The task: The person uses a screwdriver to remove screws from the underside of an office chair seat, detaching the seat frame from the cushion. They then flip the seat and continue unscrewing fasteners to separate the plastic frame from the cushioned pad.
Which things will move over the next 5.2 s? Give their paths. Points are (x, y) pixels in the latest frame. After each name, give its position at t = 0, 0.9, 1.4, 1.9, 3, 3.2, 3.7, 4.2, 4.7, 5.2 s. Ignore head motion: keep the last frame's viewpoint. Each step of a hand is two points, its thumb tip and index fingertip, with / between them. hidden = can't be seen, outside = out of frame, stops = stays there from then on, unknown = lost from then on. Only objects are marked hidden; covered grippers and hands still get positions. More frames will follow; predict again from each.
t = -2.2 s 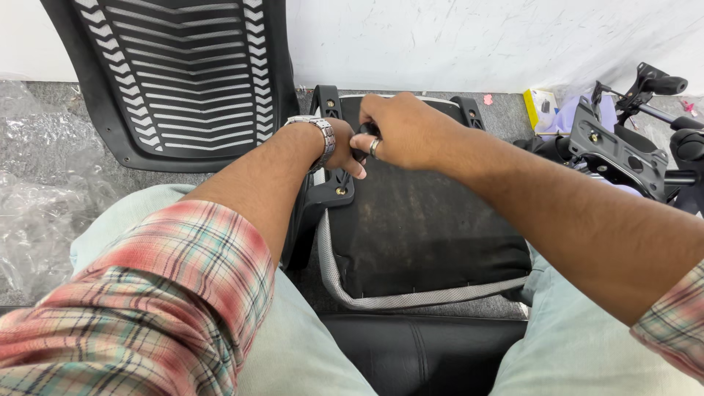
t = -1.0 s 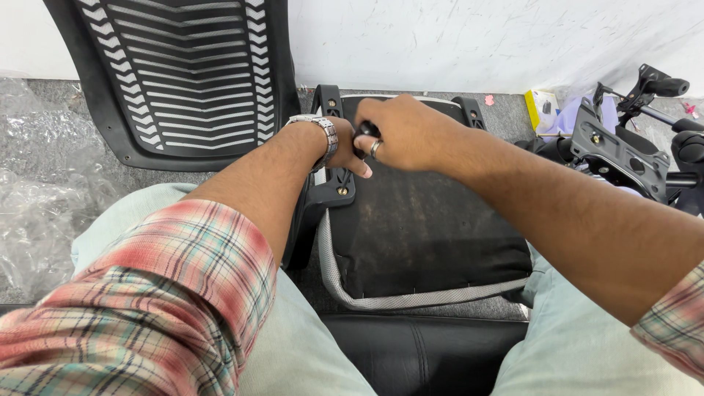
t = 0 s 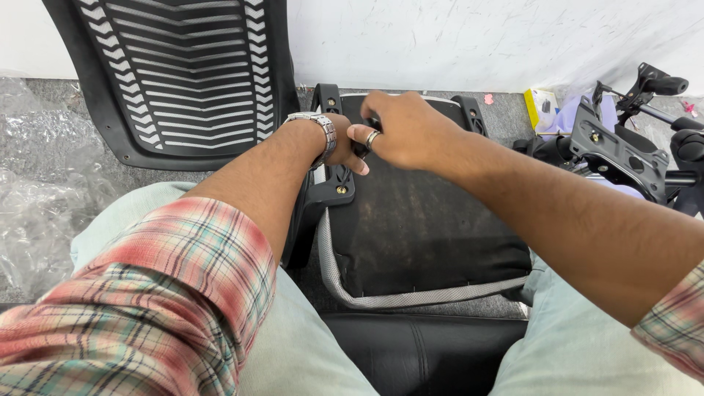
right hand: (359, 135)/(376, 121) (369, 150)/(359, 133) (360, 144)/(363, 130) (362, 142)/(386, 136) (356, 151)/(354, 128) (361, 137)/(374, 130) (357, 134)/(379, 128) (359, 132)/(376, 123) (359, 135)/(369, 118) (361, 141)/(364, 119)

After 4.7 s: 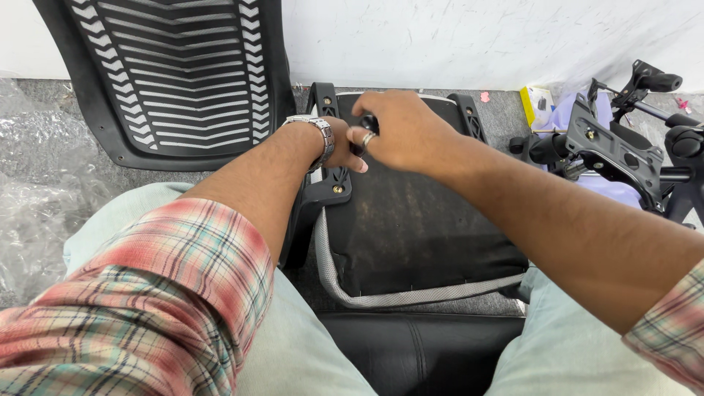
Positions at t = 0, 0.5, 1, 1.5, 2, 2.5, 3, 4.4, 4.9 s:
black-handled screwdriver: (364, 132) (363, 134) (356, 138) (344, 101) (325, 161) (333, 163) (326, 162) (350, 168) (354, 165)
left hand: (366, 171)/(347, 157) (363, 175)/(351, 160) (366, 178)/(358, 166) (360, 122)/(341, 118) (328, 184)/(313, 182) (347, 195)/(326, 186) (343, 182)/(327, 185) (341, 185)/(338, 177) (345, 187)/(340, 179)
right hand: (353, 136)/(363, 119) (355, 142)/(357, 120) (365, 152)/(351, 132) (388, 137)/(382, 136) (361, 217)/(358, 213) (364, 209)/(353, 205) (374, 189)/(350, 195) stops

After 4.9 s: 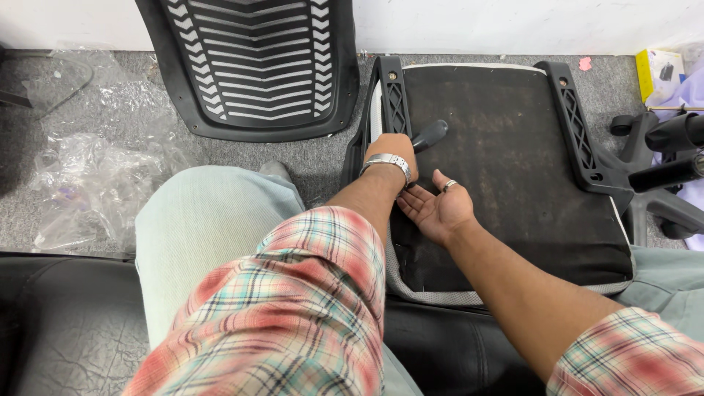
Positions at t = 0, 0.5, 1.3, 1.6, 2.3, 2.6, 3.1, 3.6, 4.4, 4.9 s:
black-handled screwdriver: (417, 143) (415, 140) (380, 164) (396, 153) (451, 159) (509, 165) (634, 246) outside outside outside
brass screw: hidden hidden hidden (422, 150) (505, 148) (559, 145) outside outside hidden hidden
left hand: (406, 167)/(401, 158) (412, 166)/(403, 158) (403, 151)/(399, 152) (420, 135)/(415, 138) (495, 134)/(476, 154) (561, 108)/(533, 152) outside/(669, 223) outside outside outside
right hand: (438, 170)/(410, 179) (434, 170)/(409, 170) (436, 166)/(423, 166) (433, 154)/(423, 151) (508, 142)/(502, 141) (561, 143)/(548, 143) outside outside outside outside

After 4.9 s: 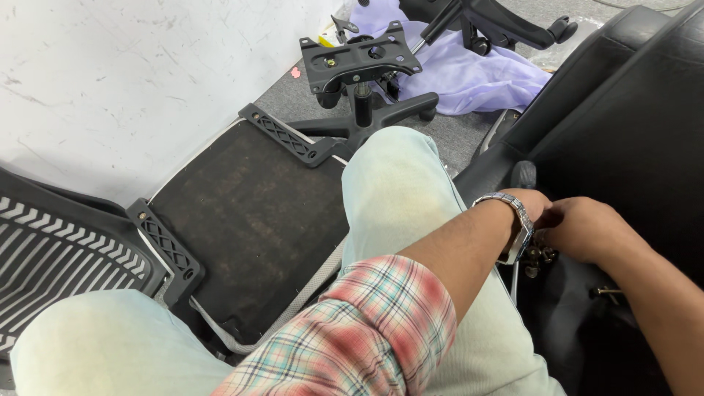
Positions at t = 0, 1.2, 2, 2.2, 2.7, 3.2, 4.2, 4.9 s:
black-handled screwdriver: (519, 229) (376, 167) (372, 140) (394, 133) (401, 142) (396, 144) (406, 148) (401, 155)
chair seat with armrests: (253, 225) (253, 225) (253, 225) (253, 225) (290, 209) (286, 211) (227, 193) (252, 206)
left hand: (555, 192)/(545, 211) (355, 91)/(386, 139) (241, 213)/(253, 228) (254, 255)/(238, 264) (292, 271)/(290, 297) (273, 271)/(276, 298) (100, 214)/(171, 199) (205, 234)/(210, 236)
right hand: (543, 237)/(544, 222) (369, 122)/(360, 130) (337, 141)/(350, 139) (358, 141)/(376, 132) (376, 163)/(376, 149) (379, 169)/(387, 152) (373, 161)/(393, 154) (376, 174)/(397, 158)

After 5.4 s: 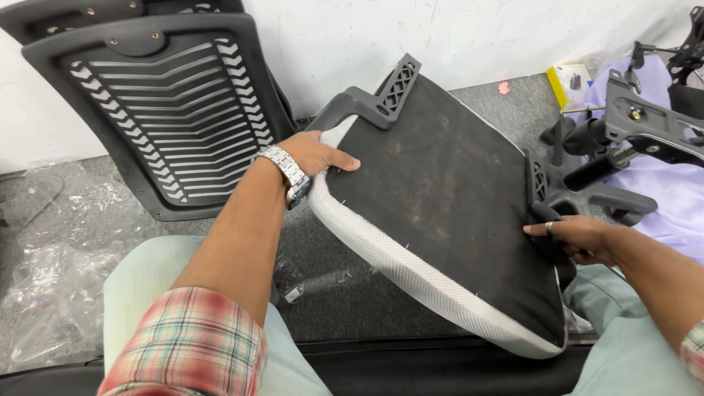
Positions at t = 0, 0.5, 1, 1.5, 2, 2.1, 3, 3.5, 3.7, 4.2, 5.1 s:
black-handled screwdriver: (563, 231) (539, 230) (520, 229) (548, 231) (475, 224) (475, 228) (498, 250) (475, 249) (470, 251) (424, 230) (344, 217)
chair seat with armrests: (440, 204) (423, 214) (412, 218) (413, 218) (413, 218) (413, 218) (416, 224) (416, 231) (417, 232) (409, 229) (372, 211)
black wheeled chair base with mounting plate: (588, 174) (588, 174) (588, 174) (588, 174) (588, 174) (588, 174) (605, 189) (591, 197) (593, 201) (590, 194) (590, 194)
left hand: (352, 164)/(346, 154) (336, 189)/(318, 186) (324, 211)/(298, 210) (439, 199)/(418, 176) (489, 245)/(465, 243) (493, 251)/(465, 249) (533, 280)/(487, 275) (506, 301)/(449, 265) (499, 300)/(446, 267) (447, 258)/(414, 252) (358, 222)/(341, 241)
right hand: (527, 231)/(548, 240) (507, 232)/(527, 244) (489, 236)/(525, 243) (530, 186)/(532, 212) (554, 202)/(545, 211) (545, 217)/(538, 228) (522, 225)/(516, 237) (532, 239)/(535, 254) (549, 244)/(557, 262) (497, 199)/(489, 217) (459, 200)/(464, 225)

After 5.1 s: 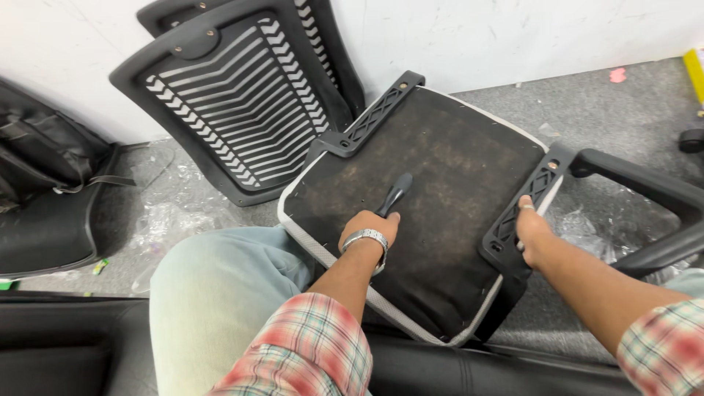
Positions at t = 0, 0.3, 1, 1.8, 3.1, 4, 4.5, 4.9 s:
black-handled screwdriver: (385, 208) (420, 191) (524, 183) (529, 215) (630, 146) (687, 117) (695, 124) (656, 112)
chair seat with armrests: (418, 204) (410, 206) (422, 213) (418, 223) (471, 141) (473, 155) (462, 167) (449, 158)
left hand: (397, 214)/(381, 231) (421, 198)/(411, 207) (387, 159)/(366, 149) (382, 146)/(353, 146) (385, 168)/(354, 150) (358, 211)/(347, 174) (354, 259)/(345, 237) (566, 119)/(543, 64)
right hand: (526, 197)/(532, 226) (473, 177)/(476, 182) (499, 183)/(509, 203) (515, 217)/(540, 209) (618, 122)/(616, 125) (703, 80)/(667, 111) (699, 83)/(645, 113) (650, 62)/(629, 95)

